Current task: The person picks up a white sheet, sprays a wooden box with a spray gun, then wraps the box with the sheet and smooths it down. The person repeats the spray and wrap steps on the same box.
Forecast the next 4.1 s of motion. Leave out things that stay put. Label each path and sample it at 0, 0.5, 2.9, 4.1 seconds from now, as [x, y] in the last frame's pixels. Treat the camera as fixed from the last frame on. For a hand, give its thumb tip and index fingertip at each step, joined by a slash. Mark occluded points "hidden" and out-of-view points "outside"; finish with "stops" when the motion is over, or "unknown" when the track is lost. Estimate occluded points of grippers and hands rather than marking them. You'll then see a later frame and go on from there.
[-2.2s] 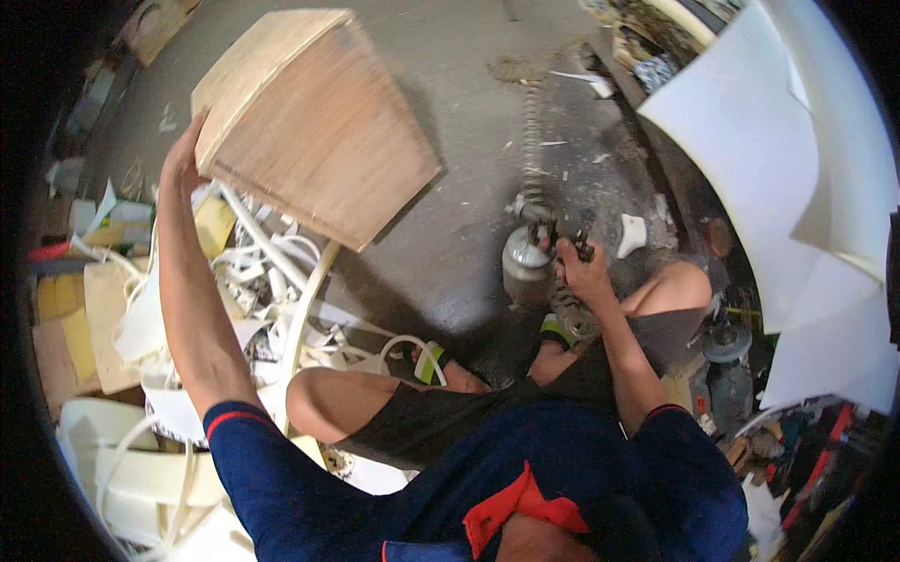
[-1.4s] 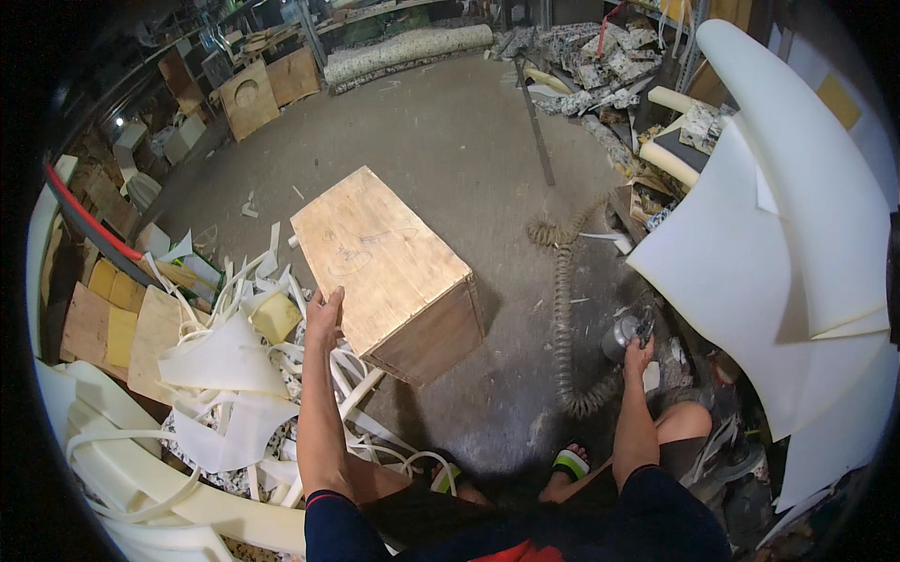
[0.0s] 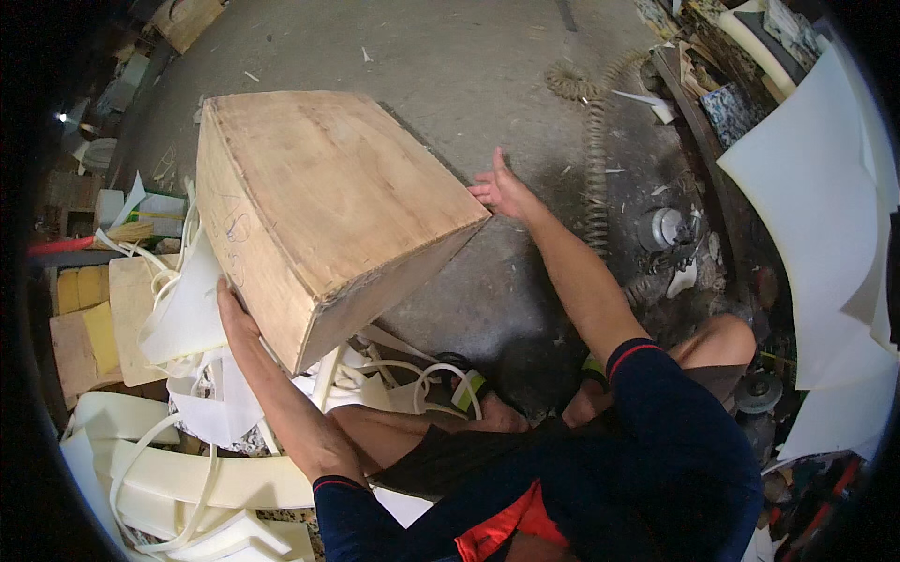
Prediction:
plywood box: [323, 218] [394, 197] [345, 182] [345, 182]
large white foam sheet: [865, 183] [865, 183] hidden [750, 338]
left hand: [220, 271]/[246, 268] [273, 267]/[307, 252] unknown
right hand: [499, 148]/[481, 179] [581, 132]/[563, 147] unknown

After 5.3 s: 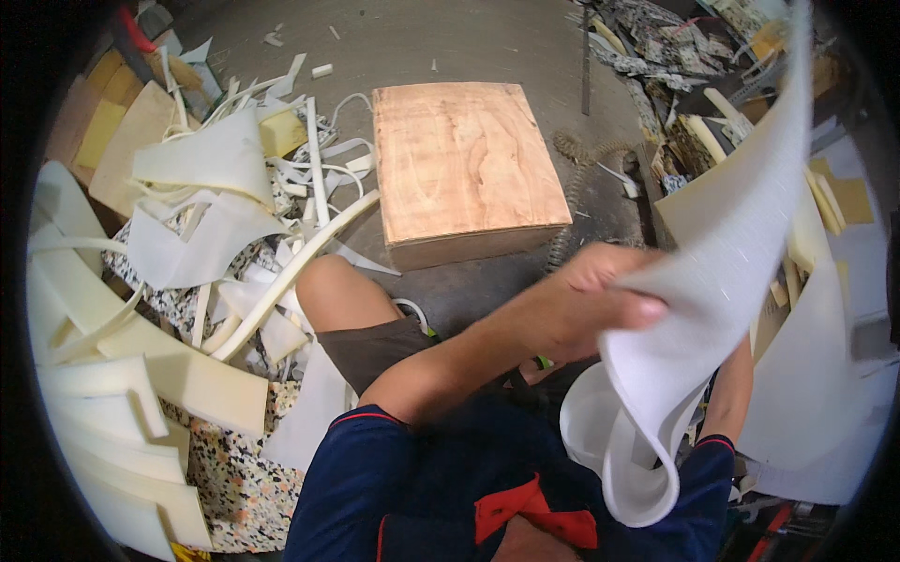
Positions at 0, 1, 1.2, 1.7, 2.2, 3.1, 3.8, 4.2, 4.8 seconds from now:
large white foam sheet: [696, 309] [567, 249] [543, 247] [531, 250] [516, 259] [523, 250] [519, 249] [523, 249] [526, 252]
left hand: [647, 321]/[695, 292] [421, 242]/[427, 235] [418, 229]/[420, 227] [409, 241]/[406, 236] [390, 248]/[387, 247] [399, 229]/[392, 235] [397, 230]/[389, 238] [398, 233]/[386, 241] [403, 236]/[384, 247]
right hand: [696, 265]/[688, 272] [727, 207]/[733, 205] [704, 215]/[714, 220] [693, 212]/[702, 216] [668, 220]/[681, 226] [666, 204]/[677, 209] stops

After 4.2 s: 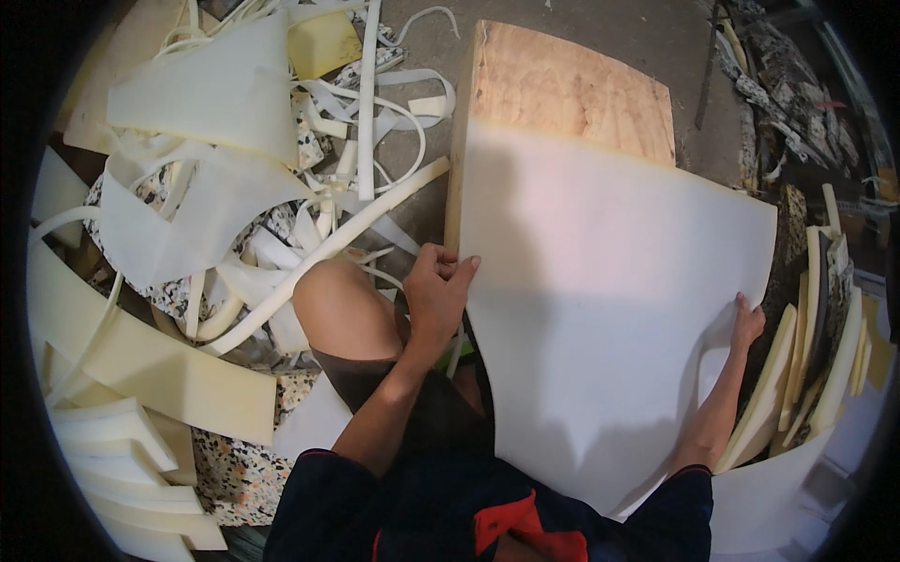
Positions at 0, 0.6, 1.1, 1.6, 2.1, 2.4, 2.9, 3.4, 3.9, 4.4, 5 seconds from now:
large white foam sheet: [605, 302] [606, 304] [601, 308] [592, 311] [584, 320] [598, 317] [620, 306] [593, 300] [593, 311] [588, 311] [589, 320]
left hand: [473, 260]/[453, 263] [482, 274]/[450, 274] [481, 298]/[455, 297] [471, 298]/[450, 297] [464, 301]/[443, 287] [559, 267]/[566, 209] [604, 270]/[616, 211] [605, 260]/[608, 205] [632, 245]/[639, 196] [671, 236]/[676, 193] [527, 159]/[509, 107]
right hand: [741, 295]/[747, 302] [743, 292]/[752, 300] [743, 291]/[752, 300] [736, 293]/[746, 300] [725, 294]/[734, 304] [731, 295]/[735, 301] [774, 304]/[773, 307] [736, 280]/[739, 287] [720, 280]/[726, 290] [715, 282]/[728, 288] [716, 277]/[727, 282]

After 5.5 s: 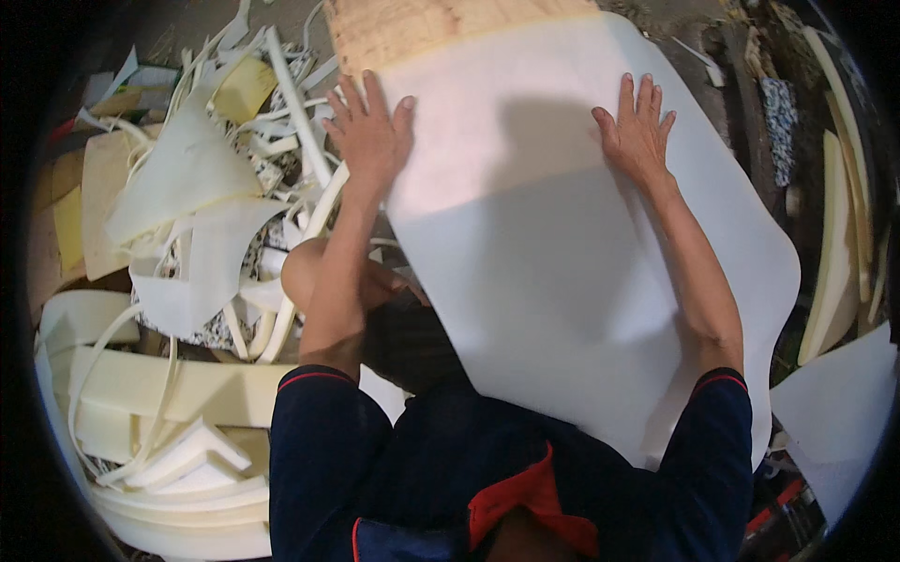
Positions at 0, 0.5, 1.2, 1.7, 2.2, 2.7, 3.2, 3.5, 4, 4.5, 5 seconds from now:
plywood box: [450, 25] [450, 25] [450, 25] [450, 25] [450, 25] outside [465, 99] [454, 96] [433, 119] stops
large white foam sheet: [570, 232] [548, 215] [535, 223] [554, 220] [586, 236] [553, 211] [645, 150] [637, 160] [635, 298] [659, 327] [689, 264]
thin white foam offcut strip: [365, 200] [365, 200] [365, 200] [365, 200] [365, 200] [365, 200] [365, 200] [464, 153] [404, 103] [255, 210] [303, 190]
left hand: [401, 101]/[359, 77] [416, 236]/[448, 250] [441, 257]/[457, 265] [441, 262]/[455, 266] [338, 197]/[376, 194] [334, 150]/[385, 146] [279, 66]/[380, 58] [349, 166]/[365, 131] [348, 228]/[355, 217] [294, 315]/[313, 275] [509, 342]/[545, 290]
right hand: [586, 115]/[620, 78] [463, 194]/[457, 138] [423, 229]/[399, 179] [362, 174]/[378, 106] [626, 93]/[659, 91] [675, 59]/[681, 92] outside unknown

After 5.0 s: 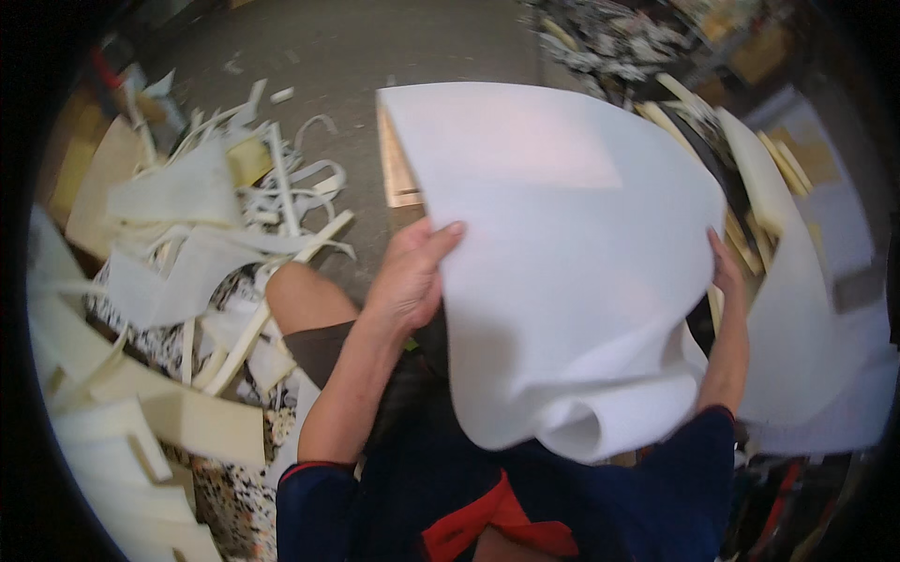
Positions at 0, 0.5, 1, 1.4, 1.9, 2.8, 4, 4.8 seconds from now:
large white foam sheet: [570, 260] [597, 223] [576, 240] [535, 196] [527, 189] [523, 198] [506, 193] [516, 211]
left hand: [460, 221]/[473, 213] [430, 113]/[461, 111] [466, 279]/[477, 268] [461, 285]/[467, 281] [468, 287]/[469, 278] [458, 315]/[463, 303] [462, 305]/[470, 302] [463, 308]/[468, 303]
right hand: [714, 229]/[699, 231] [789, 182]/[784, 184] [749, 249]/[759, 243] [711, 181]/[725, 164] [437, 112]/[439, 86] [409, 121]/[408, 92] [413, 111]/[412, 87] [416, 149]/[405, 118]

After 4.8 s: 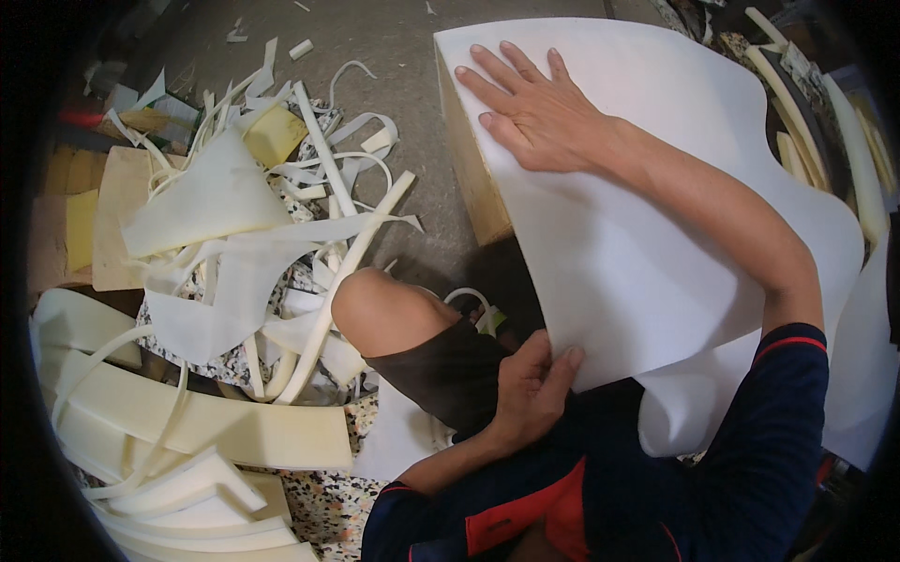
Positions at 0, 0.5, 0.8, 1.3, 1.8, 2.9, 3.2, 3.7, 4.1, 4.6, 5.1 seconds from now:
large white foam sheet: [647, 225] [651, 241] [651, 247] [662, 215] [692, 236] [669, 210] [662, 191] [638, 193] [669, 211] [691, 242] [652, 280]
left hand: [576, 350]/[580, 337] [565, 343]/[571, 326] [564, 341]/[569, 322] [540, 323]/[544, 311] [536, 326]/[534, 301] [584, 130]/[566, 73] [592, 127]/[571, 69] [514, 28]/[466, 5] [499, 35]/[461, 7] [489, 35]/[459, 5] [421, 85]/[402, 53]
right hand: [495, 117]/[470, 70] [525, 132]/[500, 84] [530, 181]/[508, 125] [516, 186]/[500, 123] [634, 139]/[656, 92] [691, 121]/[714, 105] [631, 46]/[646, 25] [648, 28]/[668, 24] [544, 183]/[554, 104] [623, 182]/[629, 123] [826, 351]/[839, 338]

